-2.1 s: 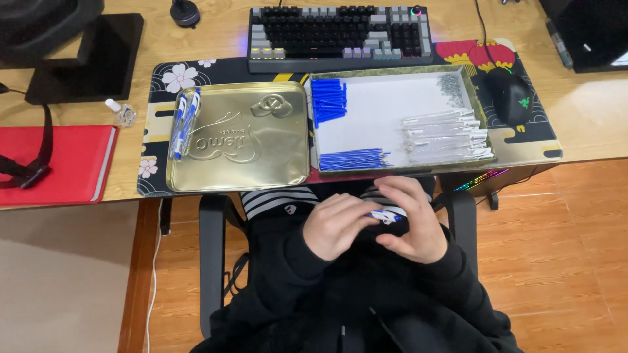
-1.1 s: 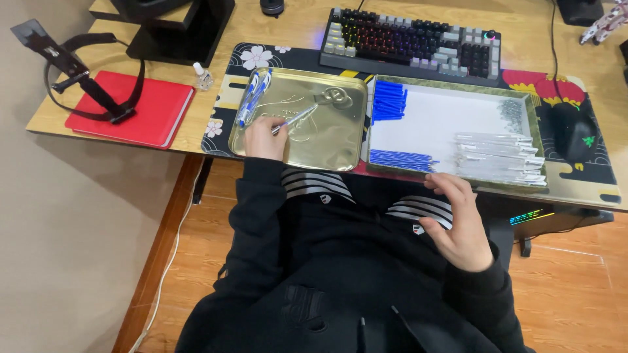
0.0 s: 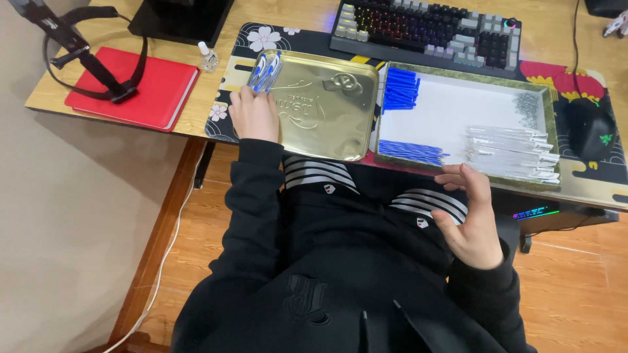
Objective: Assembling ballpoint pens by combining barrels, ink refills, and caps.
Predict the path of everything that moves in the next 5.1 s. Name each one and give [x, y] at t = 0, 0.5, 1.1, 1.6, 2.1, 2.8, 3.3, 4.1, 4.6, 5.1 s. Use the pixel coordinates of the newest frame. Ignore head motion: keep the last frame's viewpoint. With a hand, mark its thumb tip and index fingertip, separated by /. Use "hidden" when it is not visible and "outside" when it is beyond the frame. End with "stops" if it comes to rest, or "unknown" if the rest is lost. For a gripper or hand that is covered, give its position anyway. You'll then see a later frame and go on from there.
clear pen barrel with white clip: hidden hidden hidden hidden [509, 139] [444, 157] [426, 162] [423, 165] stops
left hand: [267, 97]/[265, 101] [275, 99]/[266, 98] [294, 105]/[291, 99] [381, 144]/[389, 135] [383, 148]/[392, 138] [401, 163]/[412, 146] [403, 178]/[412, 151] [406, 176]/[400, 170] stops
right hand: [435, 210]/[466, 162] [448, 205]/[470, 173] [498, 163]/[495, 158] [497, 166]/[497, 156] [511, 142]/[511, 135] [439, 156]/[438, 149] [519, 104]/[519, 103] [529, 111]/[534, 112] [529, 109]/[535, 115] [527, 113]/[526, 116]

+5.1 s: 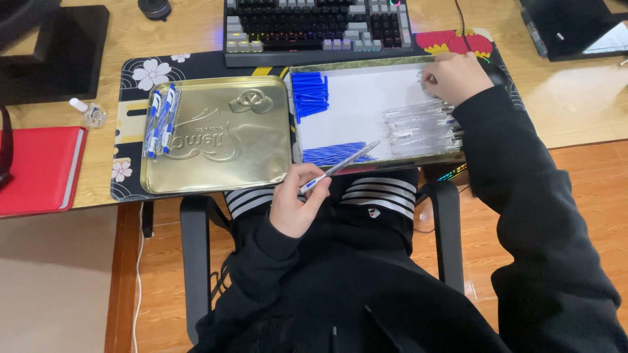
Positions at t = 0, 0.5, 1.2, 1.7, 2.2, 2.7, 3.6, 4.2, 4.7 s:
clear pen barrel with white clip: [339, 167] [340, 171] [330, 182] [336, 191] [335, 187] [328, 174] [303, 166] [297, 166] [303, 171]
thin blue ink refill: hidden hidden hidden hidden hidden hidden [327, 142] [346, 122] [355, 129]
small metal spring: hidden hidden [439, 66] [357, 181] [346, 183] hidden hidden hidden hidden
left hand: [326, 182]/[320, 176] [329, 185]/[323, 177] [338, 194]/[332, 185] [345, 194]/[349, 181] [342, 192]/[345, 174] [331, 180]/[332, 160] [311, 170]/[313, 152] [308, 166]/[308, 151] [314, 171]/[313, 157]
right hand: [429, 81]/[429, 83] [416, 78]/[424, 81] [432, 66]/[433, 66] [366, 181]/[356, 179] [351, 183]/[348, 180] [336, 179]/[330, 162] [331, 143]/[329, 140] [342, 129]/[343, 121] [355, 126]/[350, 126]

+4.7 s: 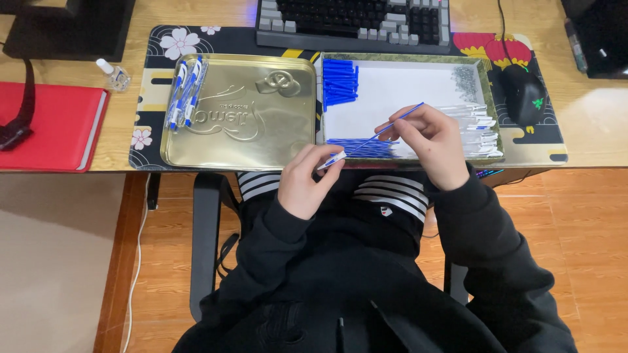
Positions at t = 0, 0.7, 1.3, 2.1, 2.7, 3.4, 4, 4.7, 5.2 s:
clear pen barrel with white clip: [331, 161] [328, 160] [327, 161] [334, 162] [355, 191] [357, 192] [356, 193] [359, 191] [361, 185]
blue plastic pen plunger: hidden hidden [360, 83] [385, 110] [394, 177] [389, 184] [385, 186] [374, 190] hidden
left hand: [342, 162]/[343, 148] [339, 161]/[341, 149] [337, 162]/[339, 151] [343, 163]/[351, 146] [376, 187]/[376, 179] [374, 188]/[377, 179] [374, 190]/[376, 181] [373, 192]/[373, 182] [359, 185]/[362, 177]
right hand: [393, 121]/[387, 120] [378, 87]/[371, 80] [373, 88]/[366, 79] [389, 126]/[382, 108] [382, 183]/[385, 173] [381, 189]/[382, 182] [397, 185]/[398, 181] [379, 194]/[376, 190] [395, 193]/[417, 165]

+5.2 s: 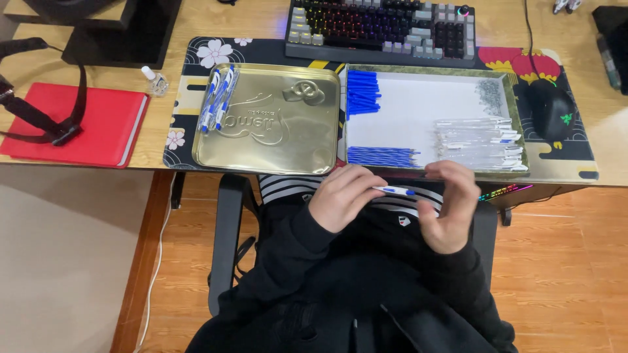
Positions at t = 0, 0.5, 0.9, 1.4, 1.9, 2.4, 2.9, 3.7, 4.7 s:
clear pen barrel with white clip: [385, 189] [393, 198] [397, 210] [388, 194] [264, 94] [257, 82] [239, 79] [244, 70] [249, 94]
left hand: [383, 190]/[386, 182] [392, 200]/[395, 189] [401, 212]/[402, 201] [383, 196]/[386, 187] [253, 101]/[260, 100] [260, 97]/[261, 94] [246, 91]/[241, 91] [254, 80]/[246, 80] [394, 215]/[404, 212]
right hand: [419, 199]/[443, 172] [432, 226]/[444, 175] [432, 209]/[409, 183] [424, 205]/[421, 174] [424, 185]/[426, 169] [452, 189]/[452, 174] [447, 186]/[439, 176] [485, 171]/[486, 167] [475, 130]/[476, 129]

